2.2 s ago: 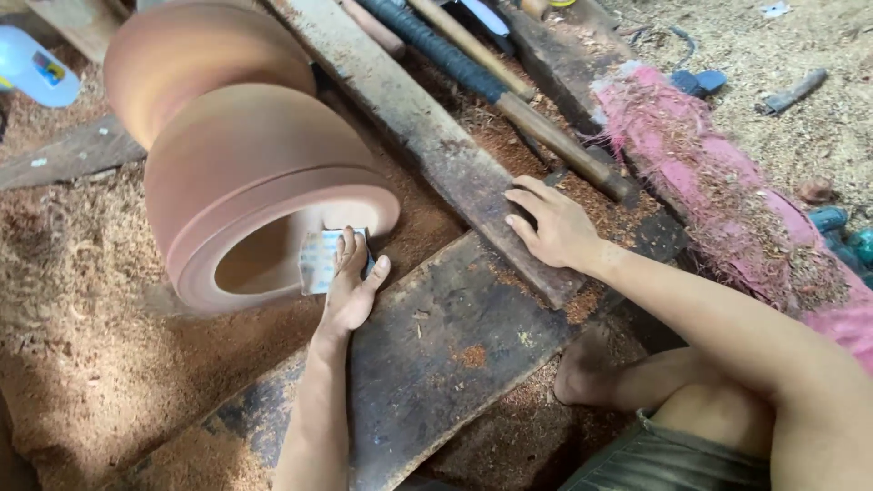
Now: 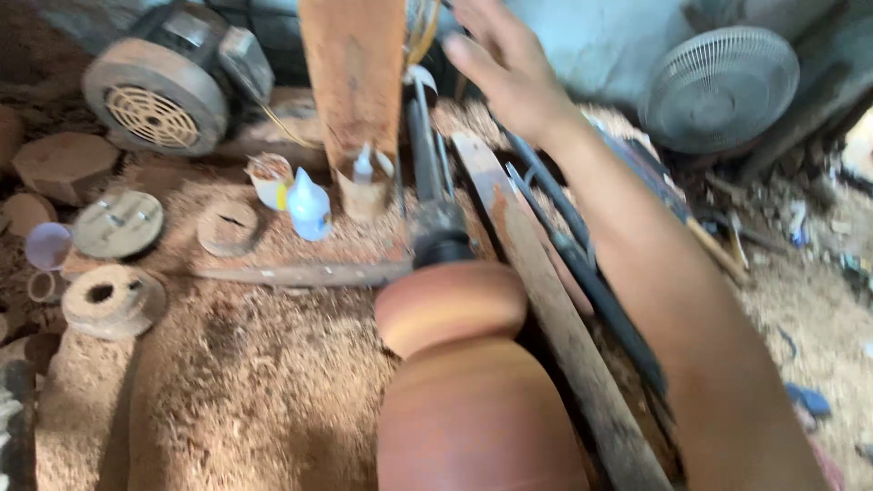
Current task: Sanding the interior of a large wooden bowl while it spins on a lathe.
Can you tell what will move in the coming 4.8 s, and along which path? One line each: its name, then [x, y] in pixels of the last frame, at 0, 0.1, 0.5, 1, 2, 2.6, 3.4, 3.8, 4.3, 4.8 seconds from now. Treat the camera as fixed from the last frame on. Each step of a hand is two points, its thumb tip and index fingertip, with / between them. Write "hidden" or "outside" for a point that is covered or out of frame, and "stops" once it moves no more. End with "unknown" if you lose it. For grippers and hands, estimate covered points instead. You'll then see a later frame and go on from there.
white sandpaper sheet with blue print: hidden hidden [435, 422] [451, 429] [531, 426] [584, 428] [637, 376] [640, 377] [636, 391] [638, 386]
right hand: [458, 46]/[455, 18] [543, 110]/[535, 63] [835, 278]/[797, 242] [643, 392]/[631, 368] [623, 379]/[617, 360] [624, 383]/[619, 363] [646, 369]/[644, 354] [650, 371]/[648, 358] stops

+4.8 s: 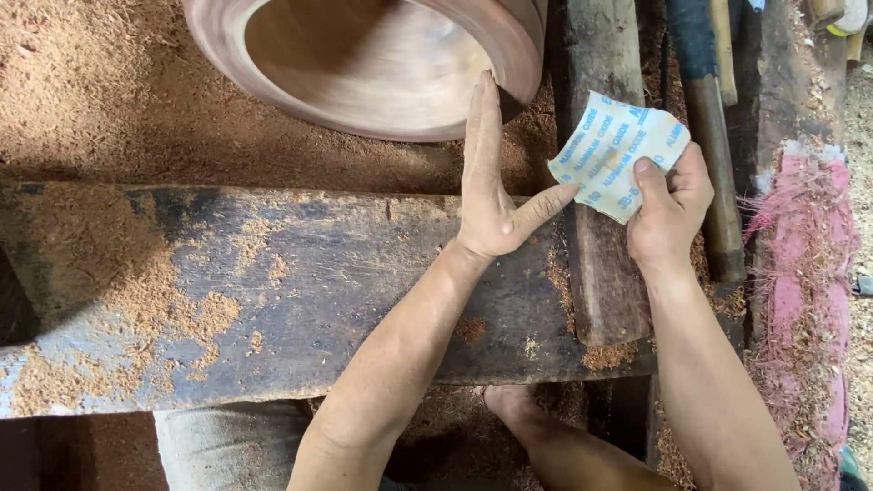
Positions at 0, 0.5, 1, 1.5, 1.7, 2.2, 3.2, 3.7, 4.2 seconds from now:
white sandpaper sheet with blue print: [617, 155] [752, 212] [729, 297] [712, 245] stops
large turned wooden bowl: [366, 48] [366, 48] [342, 5] outside outside stops
left hand: [572, 191]/[484, 93] [568, 175]/[462, 82] [570, 175]/[462, 83] [449, 198]/[434, 159] [440, 229]/[421, 205] [428, 204]/[420, 202] [460, 137]/[435, 129] unknown
right hand: [644, 158]/[650, 139] [777, 220]/[768, 199] [751, 240]/[804, 207] [574, 198]/[597, 151] [573, 198]/[592, 155] [572, 192]/[591, 149] [575, 192]/[591, 150] [574, 192]/[591, 149] [568, 186]/[585, 146]

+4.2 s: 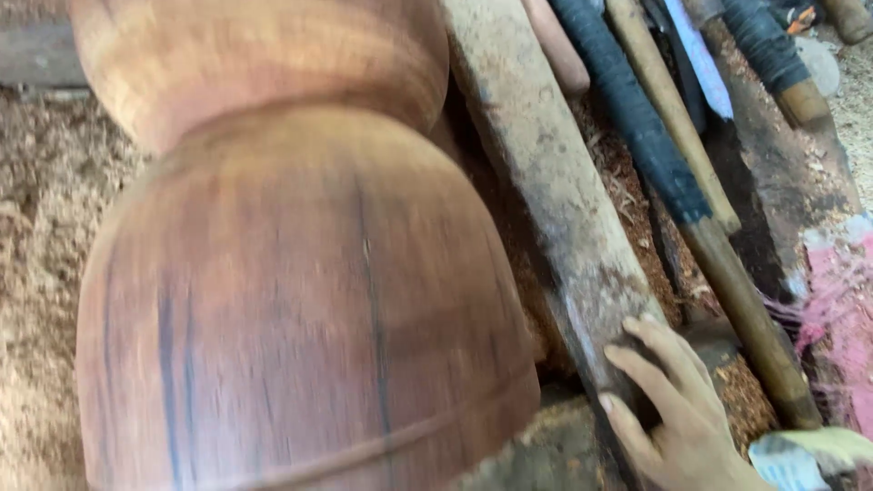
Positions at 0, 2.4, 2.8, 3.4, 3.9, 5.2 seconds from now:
large turned wooden bowl: [303, 293] hidden hidden [336, 359] [324, 343] [328, 327]
right hand: [610, 395]/[618, 350] [630, 383]/[625, 360] [623, 399]/[631, 358] [614, 384]/[623, 348] [614, 380]/[626, 345] [631, 375]/[636, 347]

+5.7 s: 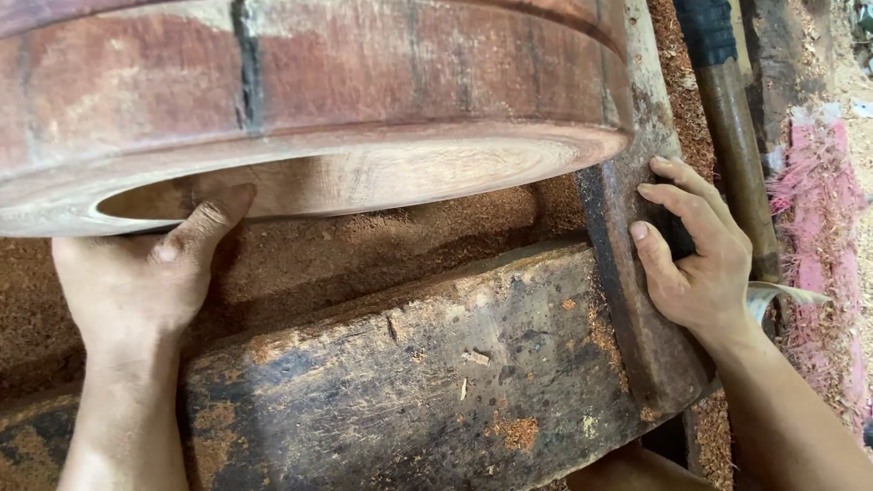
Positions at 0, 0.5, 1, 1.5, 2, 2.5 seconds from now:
large turned wooden bowl: [311, 98] [314, 107] [302, 85] [281, 76] [272, 60] outside
left hand: [234, 199]/[164, 164] [10, 179]/[140, 173] [159, 209]/[109, 169] [166, 170]/[146, 156] [168, 159]/[131, 130] [114, 161]/[40, 109]
right hand: [638, 222]/[650, 190] [638, 220]/[647, 188] [395, 140]/[353, 95] [361, 113]/[371, 111] [334, 102]/[343, 109] [320, 140]/[310, 129]

